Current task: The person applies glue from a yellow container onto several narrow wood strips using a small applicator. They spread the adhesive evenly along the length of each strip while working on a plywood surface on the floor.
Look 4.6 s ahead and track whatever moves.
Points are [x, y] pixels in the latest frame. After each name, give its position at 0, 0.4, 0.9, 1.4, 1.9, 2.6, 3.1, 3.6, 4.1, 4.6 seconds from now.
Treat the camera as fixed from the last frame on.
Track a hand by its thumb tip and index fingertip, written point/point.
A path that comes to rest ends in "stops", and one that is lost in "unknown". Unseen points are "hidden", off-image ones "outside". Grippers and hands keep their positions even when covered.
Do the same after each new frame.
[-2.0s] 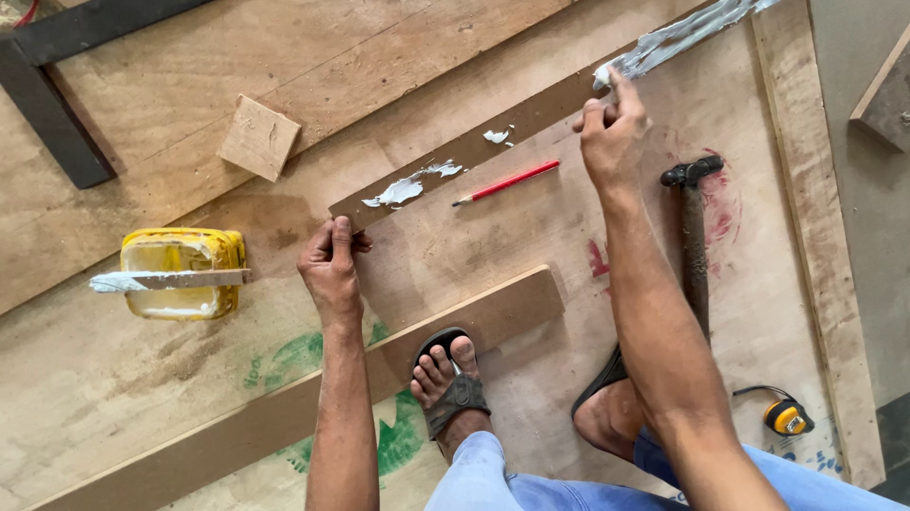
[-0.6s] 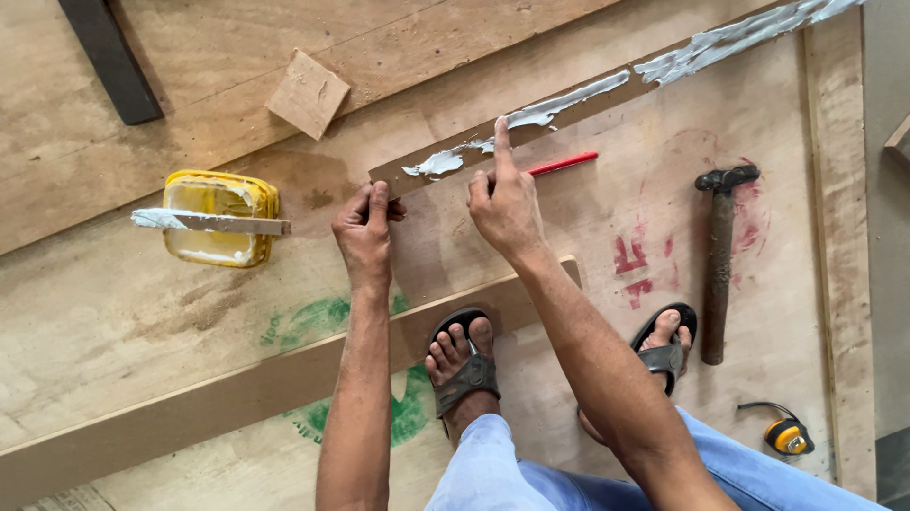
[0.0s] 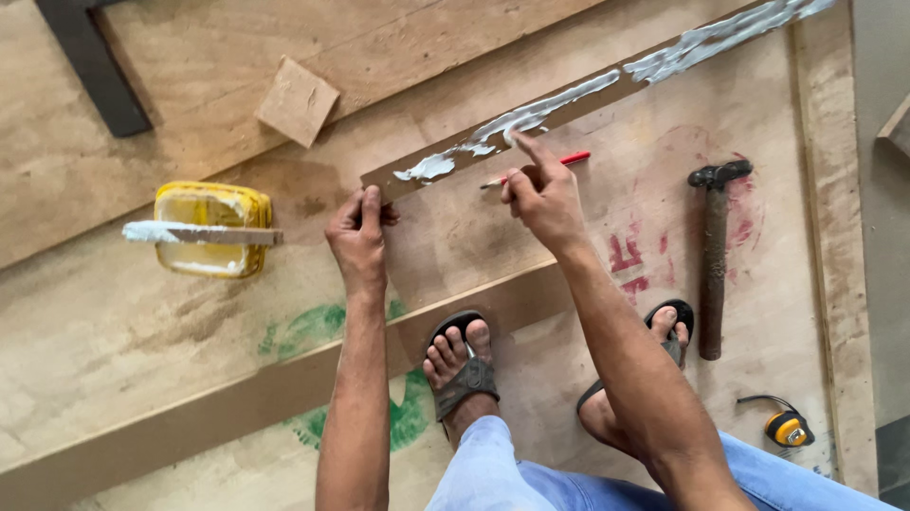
long narrow wood strip with glue: [597, 88] [591, 95] [580, 100] [587, 98] [583, 98] [594, 94] [612, 88] stops
right hand: [516, 169]/[522, 125] [608, 124]/[657, 71] [543, 160]/[596, 99] [581, 134]/[612, 74] [623, 129]/[646, 71] [525, 173]/[535, 109] [489, 197]/[488, 136] [425, 233]/[430, 164] [495, 180]/[527, 125] [426, 226]/[454, 164]

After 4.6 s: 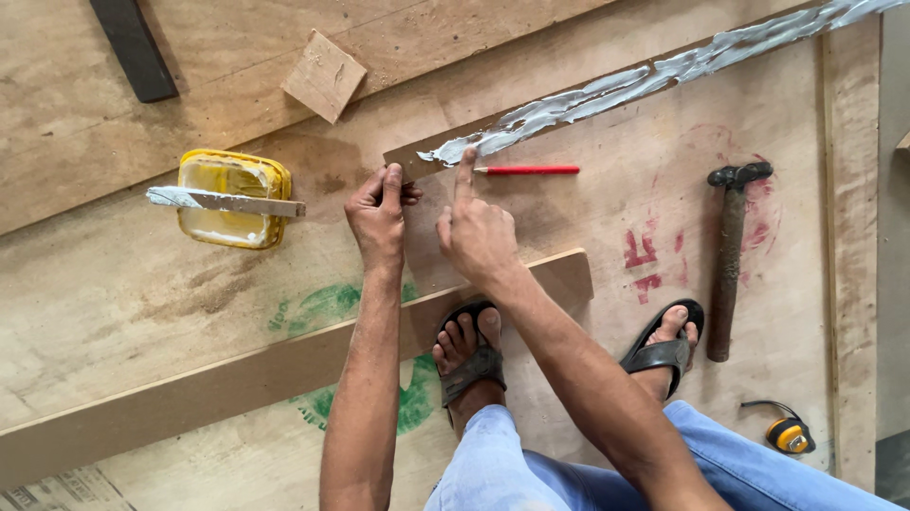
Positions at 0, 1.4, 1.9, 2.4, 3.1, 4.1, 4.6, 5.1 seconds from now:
long narrow wood strip with glue: [644, 81] [620, 80] [620, 82] [622, 83] stops
right hand: [447, 209]/[479, 147] [437, 220]/[457, 146] [427, 239]/[430, 171] [449, 209]/[462, 141] [449, 223]/[448, 161] [486, 200]/[521, 138] [459, 203]/[479, 139] [448, 203]/[463, 131]

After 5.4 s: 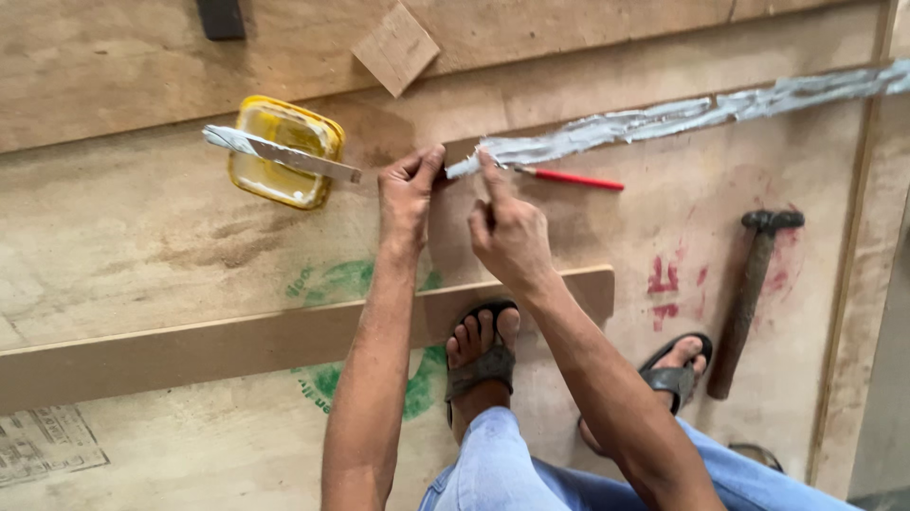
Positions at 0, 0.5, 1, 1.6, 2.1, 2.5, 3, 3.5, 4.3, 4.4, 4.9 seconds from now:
long narrow wood strip with glue: [680, 115] [643, 100] [643, 100] [643, 100] [643, 100] [643, 100] [643, 100] [643, 100] [668, 104] [669, 103] [682, 99]
yellow glue container: [286, 152] [286, 152] [278, 154] [310, 182] [308, 200] [295, 195] [294, 189] [235, 180] stops
small wooden glue applicator stick: [282, 155] [282, 155] [266, 151] [352, 189] [346, 215] [352, 217] [368, 206] [503, 112] [539, 135] [527, 140] [519, 143]
left hand: [439, 150]/[446, 146] [418, 155]/[432, 151] [265, 210]/[259, 193] [319, 232]/[299, 223] [326, 242]/[314, 238] [324, 238]/[309, 235] [319, 233]/[305, 234] [285, 230]/[289, 225] [440, 138]/[443, 136] [443, 136]/[448, 136] [448, 127]/[453, 135]
right hand: [484, 204]/[495, 140] [492, 178]/[495, 124] [304, 198]/[251, 154] [364, 210]/[337, 183] [349, 243]/[324, 214] [359, 243]/[329, 208] [399, 212]/[391, 177] [510, 175]/[489, 135] [565, 176]/[551, 142] [557, 182]/[545, 145] [557, 196]/[537, 152]

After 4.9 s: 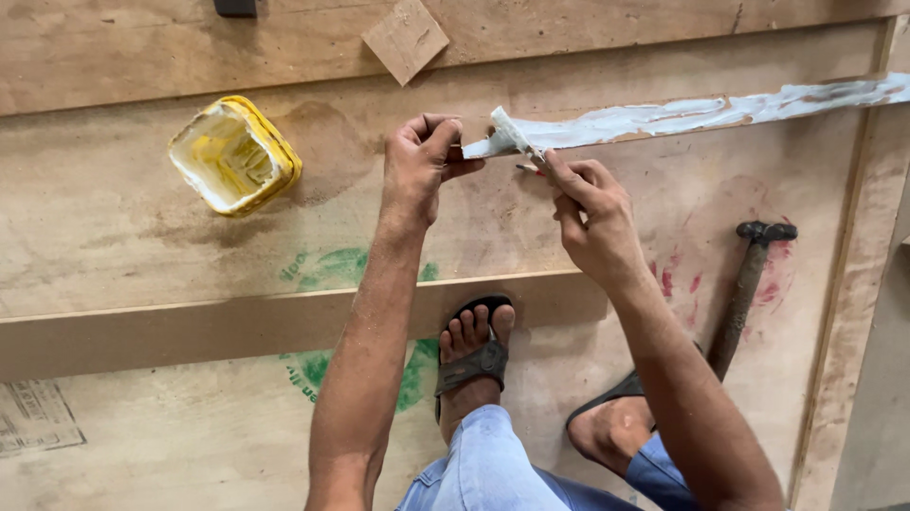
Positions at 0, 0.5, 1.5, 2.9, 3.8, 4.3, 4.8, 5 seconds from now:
long narrow wood strip with glue: [687, 115] [702, 120] [619, 123] [671, 135] [678, 134] [681, 129] stops
small wooden glue applicator stick: [526, 145] [547, 151] [275, 163] stops
left hand: [458, 123]/[462, 131] [456, 122]/[462, 125] [451, 163]/[457, 151] [427, 141]/[463, 151] [458, 151]/[464, 147] [457, 148]/[464, 143] [434, 136]/[453, 145] [448, 143]/[454, 142]
right hand: [561, 198]/[545, 152] [587, 193]/[568, 160] [246, 163]/[163, 80] [460, 212]/[487, 140] [521, 194]/[568, 134] [499, 211]/[538, 143] [466, 228]/[477, 154] [489, 216]/[502, 155]

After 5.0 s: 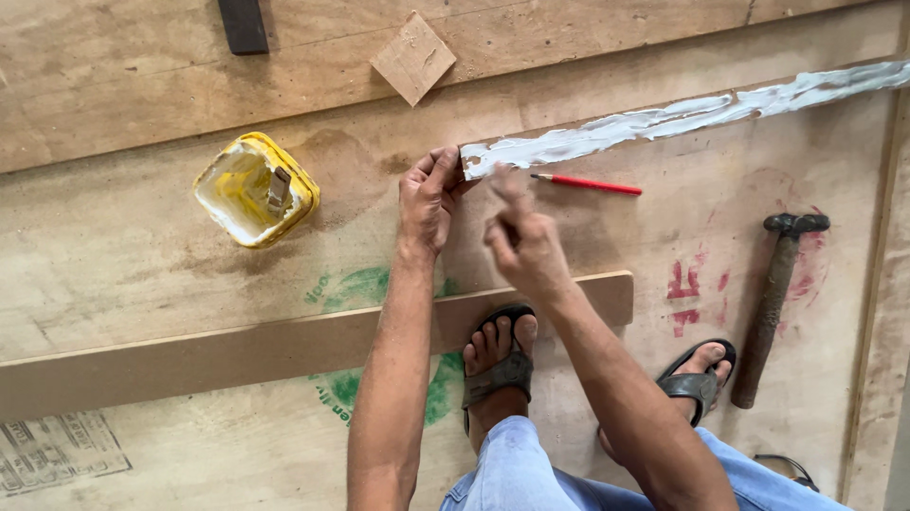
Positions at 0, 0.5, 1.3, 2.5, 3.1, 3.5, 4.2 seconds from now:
long narrow wood strip with glue: [685, 115] [682, 118] [694, 120] [800, 103] [807, 112] outside outside
left hand: [450, 154]/[456, 152] [454, 153]/[460, 152] [456, 156]/[462, 154] [464, 152]/[469, 151] [476, 151]/[482, 144] [498, 152]/[515, 132] outside
right hand: [496, 223]/[504, 162] [511, 219]/[525, 152] [545, 207]/[585, 144] [658, 199]/[680, 149] [836, 108]/[836, 36] outside outside

